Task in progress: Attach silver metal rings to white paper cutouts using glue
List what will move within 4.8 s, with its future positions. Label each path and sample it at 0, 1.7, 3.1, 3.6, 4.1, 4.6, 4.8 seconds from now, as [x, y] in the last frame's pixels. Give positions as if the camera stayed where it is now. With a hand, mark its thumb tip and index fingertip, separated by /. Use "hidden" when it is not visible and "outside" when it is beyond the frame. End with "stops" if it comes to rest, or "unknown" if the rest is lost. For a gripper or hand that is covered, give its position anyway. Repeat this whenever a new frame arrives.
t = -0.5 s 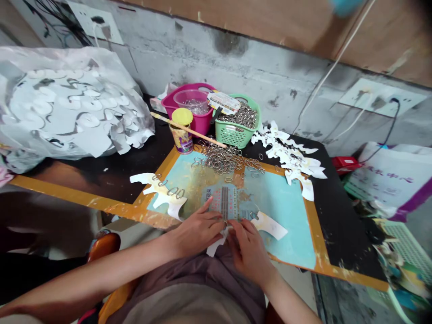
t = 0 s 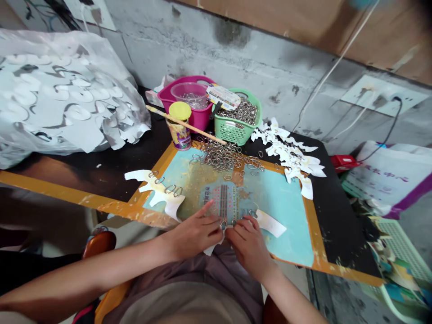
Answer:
white paper cutout with rings: [243, 223] [214, 254] [224, 252] [221, 231] [222, 239] [219, 241] [217, 230]
right hand: [230, 236]/[225, 237] [236, 256]/[235, 270] [237, 251]/[226, 258] [228, 236]/[227, 238] [230, 234]/[236, 244] [227, 242]/[232, 251] [224, 252]/[229, 255]

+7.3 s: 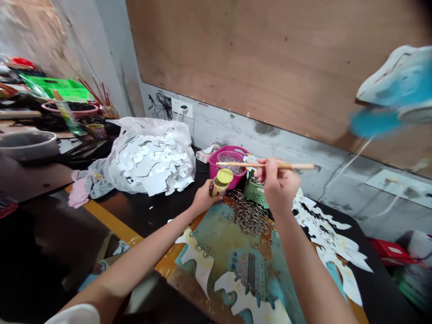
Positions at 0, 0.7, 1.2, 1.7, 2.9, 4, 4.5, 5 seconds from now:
white paper cutout with rings: [248, 301] [248, 301] [248, 301] [248, 301] [248, 301] [256, 308] [269, 287] [294, 281]
white paper cutout with rings: [196, 256] [196, 256] [196, 256] [196, 256] [196, 256] [196, 256] [192, 256] [201, 302]
long wooden glue stick: [267, 166] [263, 177] [359, 294] outside outside [232, 188] stops
left hand: [222, 198]/[217, 183] [221, 197]/[218, 181] [223, 238]/[225, 226] [238, 276]/[238, 282] [238, 287]/[240, 287] [204, 289]/[198, 272] [207, 276]/[202, 269] outside/[198, 322]
right hand: [264, 163]/[253, 168] [264, 168]/[256, 181] [384, 287]/[375, 283] outside outside [244, 268]/[244, 249] [302, 295]/[293, 266] [224, 321]/[221, 308]

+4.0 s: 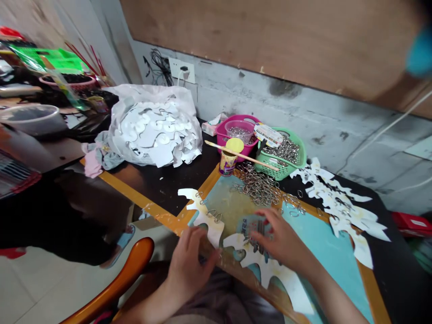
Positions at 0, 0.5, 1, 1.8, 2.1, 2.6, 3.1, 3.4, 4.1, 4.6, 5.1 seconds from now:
white paper cutout with rings: [265, 265] [277, 249] [302, 241] stops
white paper cutout with rings: [205, 214] [202, 220] [212, 257] [223, 260] [227, 263] [232, 265] [238, 263] [236, 248] [242, 252] stops
left hand: [215, 247]/[209, 234] [217, 237]/[212, 232] [225, 290]/[210, 272] [230, 287]/[217, 266] [232, 291]/[220, 269] [237, 293]/[226, 269] unknown
right hand: [253, 232]/[253, 215] [310, 257]/[303, 232] [234, 272]/[231, 263] [240, 273]/[235, 265] [238, 270]/[238, 269] [245, 271]/[246, 271] [255, 271]/[251, 276] [270, 263]/[261, 262] [273, 273]/[263, 270] [282, 274]/[272, 263] [274, 281]/[269, 272]

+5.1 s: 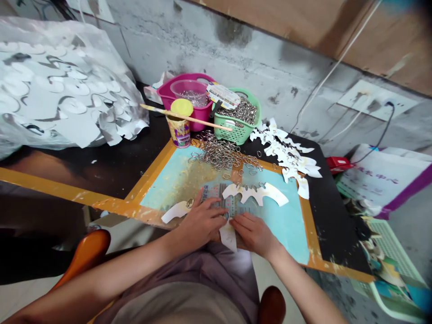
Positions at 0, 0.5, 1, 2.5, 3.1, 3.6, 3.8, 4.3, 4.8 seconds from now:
white paper cutout with rings: [201, 213] [202, 214] [208, 220] [212, 228] [203, 219] [202, 216] [202, 214] [204, 216] [209, 219]
left hand: [223, 224]/[226, 226] [221, 229]/[230, 226] [227, 217]/[227, 216] [223, 228]/[236, 218] [218, 233]/[229, 223] [223, 224]/[225, 224] [224, 223]/[223, 225] [225, 246]/[225, 229] [213, 227]/[218, 213]
right hand: [233, 231]/[229, 225] [237, 234]/[228, 220] [234, 235]/[230, 214] [230, 239]/[221, 225] [229, 238]/[225, 227] [231, 230]/[228, 224] [229, 227]/[228, 229] [243, 222]/[239, 223] [228, 219]/[231, 226]

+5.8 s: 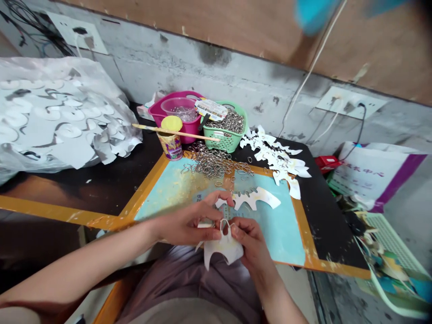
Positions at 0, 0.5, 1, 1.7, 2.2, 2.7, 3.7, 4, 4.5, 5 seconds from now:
white paper cutout with rings: [221, 245] [214, 242] [208, 222] [203, 231] [199, 227] [209, 234] [203, 229] [201, 223] [204, 225] [206, 224]
left hand: [224, 237]/[218, 240] [222, 228]/[217, 234] [208, 233]/[210, 241] [214, 229]/[214, 228] [216, 242]/[207, 236] [209, 224]/[210, 221] [205, 224]/[202, 228] [203, 226]/[201, 225] [214, 246]/[222, 235] [220, 225]/[228, 220]
right hand: [234, 228]/[230, 240] [223, 234]/[222, 242] [216, 221]/[217, 230] [228, 231]/[221, 238] [218, 233]/[223, 237] [217, 235]/[222, 245] [211, 226]/[210, 225] [210, 227]/[208, 225] [225, 224]/[223, 230] [225, 226]/[222, 230]

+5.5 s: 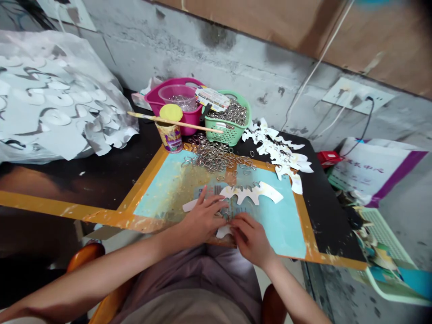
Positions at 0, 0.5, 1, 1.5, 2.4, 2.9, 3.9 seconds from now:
left hand: [222, 223]/[224, 225] [223, 224]/[224, 226] [221, 229]/[227, 227] [230, 220]/[228, 221] [228, 230]/[235, 222] [221, 229]/[223, 228] [215, 239]/[224, 230]
right hand: [233, 227]/[225, 226] [234, 229]/[228, 229] [235, 234]/[228, 223] [235, 234]/[231, 221] [229, 239]/[221, 230] [227, 230]/[221, 223] [226, 237]/[225, 237]

